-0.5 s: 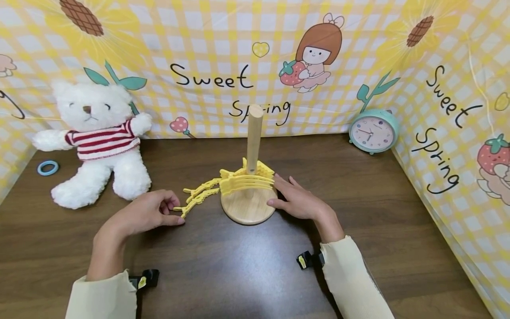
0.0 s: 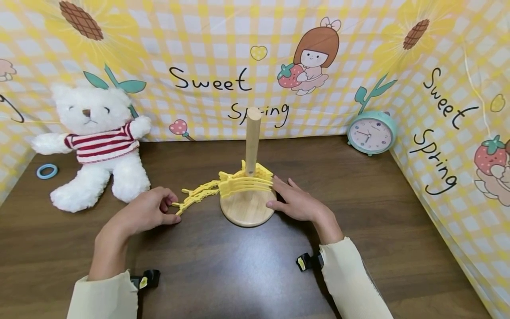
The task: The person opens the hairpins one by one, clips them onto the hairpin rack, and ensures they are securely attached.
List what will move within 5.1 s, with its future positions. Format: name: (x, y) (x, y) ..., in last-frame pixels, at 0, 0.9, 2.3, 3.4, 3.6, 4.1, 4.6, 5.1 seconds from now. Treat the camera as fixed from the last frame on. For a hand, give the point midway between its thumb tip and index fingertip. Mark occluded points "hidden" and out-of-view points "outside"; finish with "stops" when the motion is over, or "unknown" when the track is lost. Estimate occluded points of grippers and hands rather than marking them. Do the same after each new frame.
yellow plastic hair clip: (195, 198) (197, 180) (204, 157) (235, 165) (243, 169) stops
left hand: (174, 212) (171, 183) (175, 161) (211, 174) (217, 175) (220, 175) (218, 175) (204, 172)

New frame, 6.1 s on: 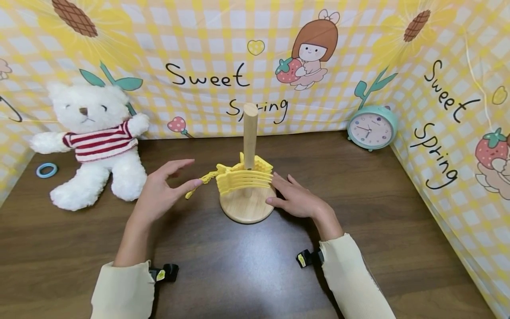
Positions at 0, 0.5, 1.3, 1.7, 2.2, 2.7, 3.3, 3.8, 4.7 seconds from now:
yellow plastic hair clip: (204, 180) (204, 180) (204, 180) (201, 178) (201, 171) (203, 160) (203, 146) (204, 149) (221, 152)
left hand: (191, 170) (189, 182) (183, 190) (183, 188) (181, 177) (181, 170) (172, 154) (171, 154) (192, 160)

